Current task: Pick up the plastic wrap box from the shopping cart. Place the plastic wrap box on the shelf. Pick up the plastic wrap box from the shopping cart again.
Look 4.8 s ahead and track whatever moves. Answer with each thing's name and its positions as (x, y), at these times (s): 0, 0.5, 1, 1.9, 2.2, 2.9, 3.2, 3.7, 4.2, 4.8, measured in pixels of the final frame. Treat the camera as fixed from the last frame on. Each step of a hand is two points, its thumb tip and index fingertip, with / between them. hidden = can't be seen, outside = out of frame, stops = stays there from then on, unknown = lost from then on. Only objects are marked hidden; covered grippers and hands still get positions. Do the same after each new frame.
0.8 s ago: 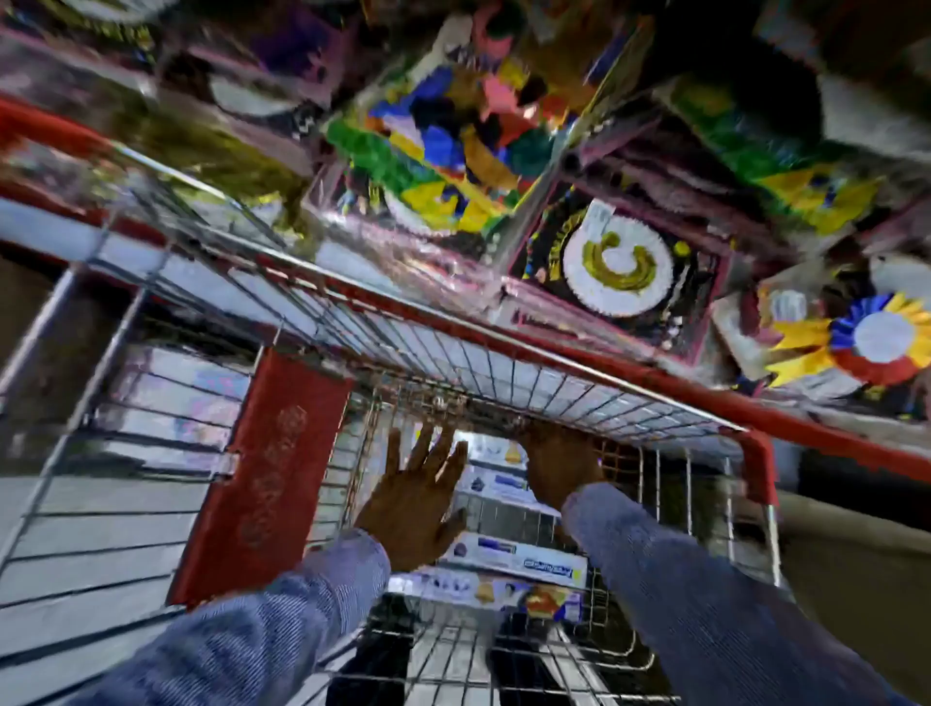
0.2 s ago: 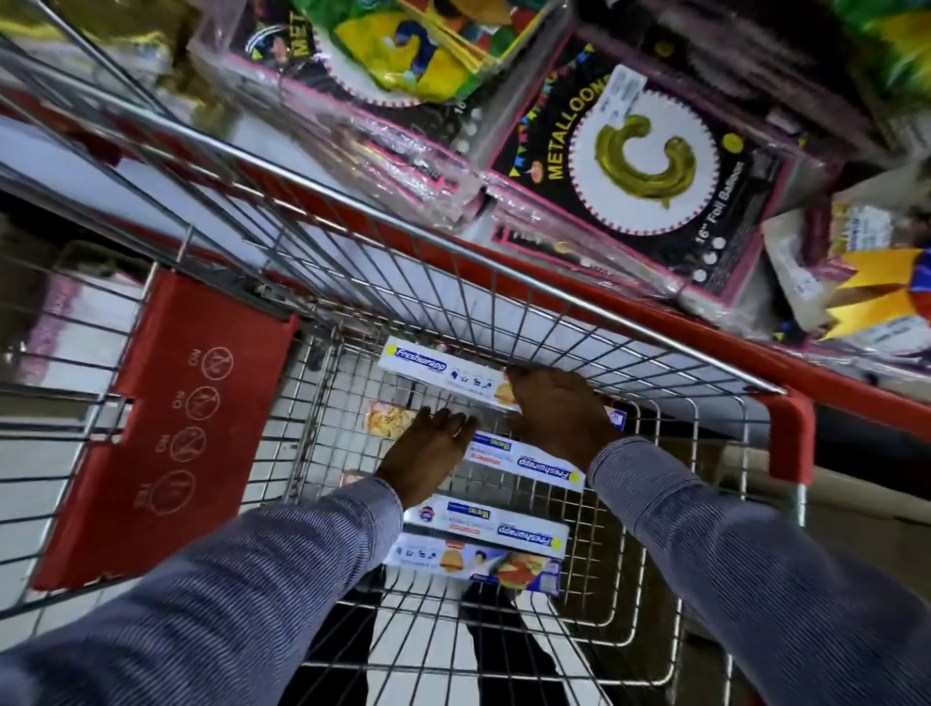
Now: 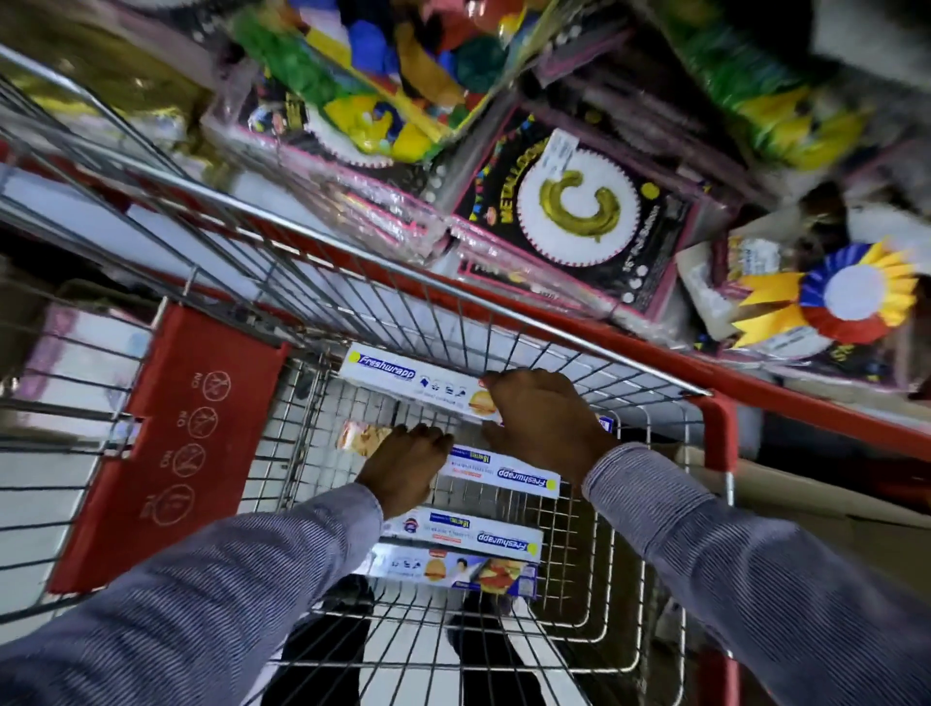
white Freshwrapp box: (451, 461) (494, 204) hidden hidden hidden hidden hidden hidden hidden hidden
white Freshwrapp box: (436, 530) (436, 530) (436, 530) (436, 530) (436, 530) (436, 530) (436, 530) (436, 530) (449, 481) (447, 229)
white Freshwrapp box: (433, 568) (433, 568) (433, 568) (433, 568) (433, 568) (433, 568) (433, 568) (433, 568) (423, 567) (363, 521)
left hand: (415, 471)/(440, 441) (359, 278)/(531, 4) unknown

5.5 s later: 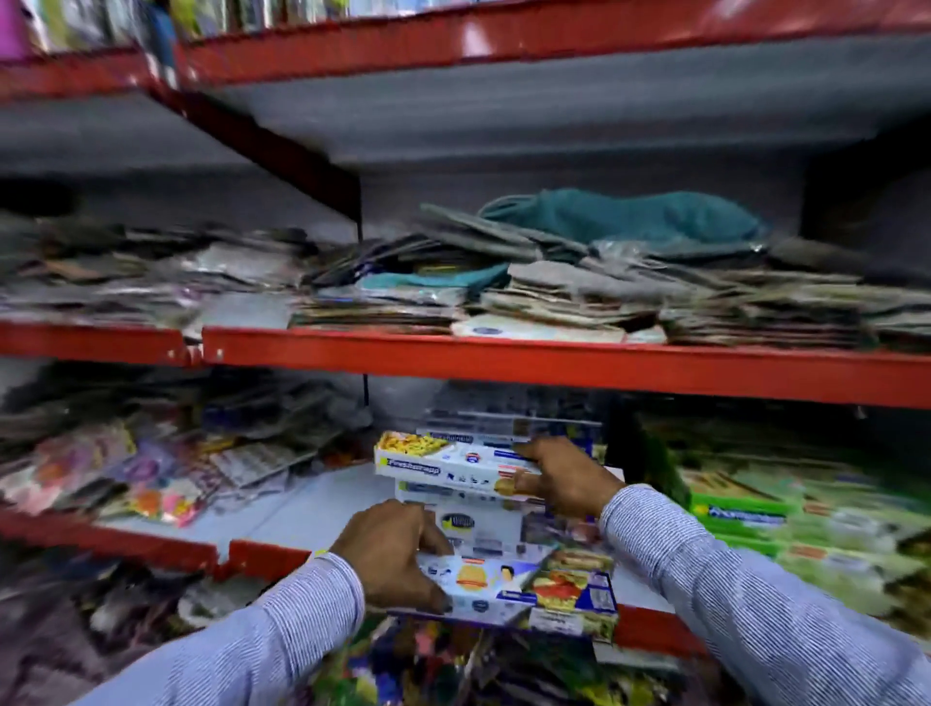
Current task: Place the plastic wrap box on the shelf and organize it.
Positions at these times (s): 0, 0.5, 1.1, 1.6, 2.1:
white Freshwrapp box: (495, 469) (496, 448) (519, 425) (512, 422) (512, 422)
white Freshwrapp box: (465, 585) (491, 511) (502, 455) stops
left hand: (453, 599)/(456, 545) (475, 523)/(474, 487) (498, 465)/(492, 437) (496, 462)/(496, 430) (489, 457)/(499, 431)
right hand: (506, 483)/(513, 464) (527, 446)/(529, 441) (546, 438)/(552, 450) (521, 460)/(522, 436) (525, 460)/(529, 435)

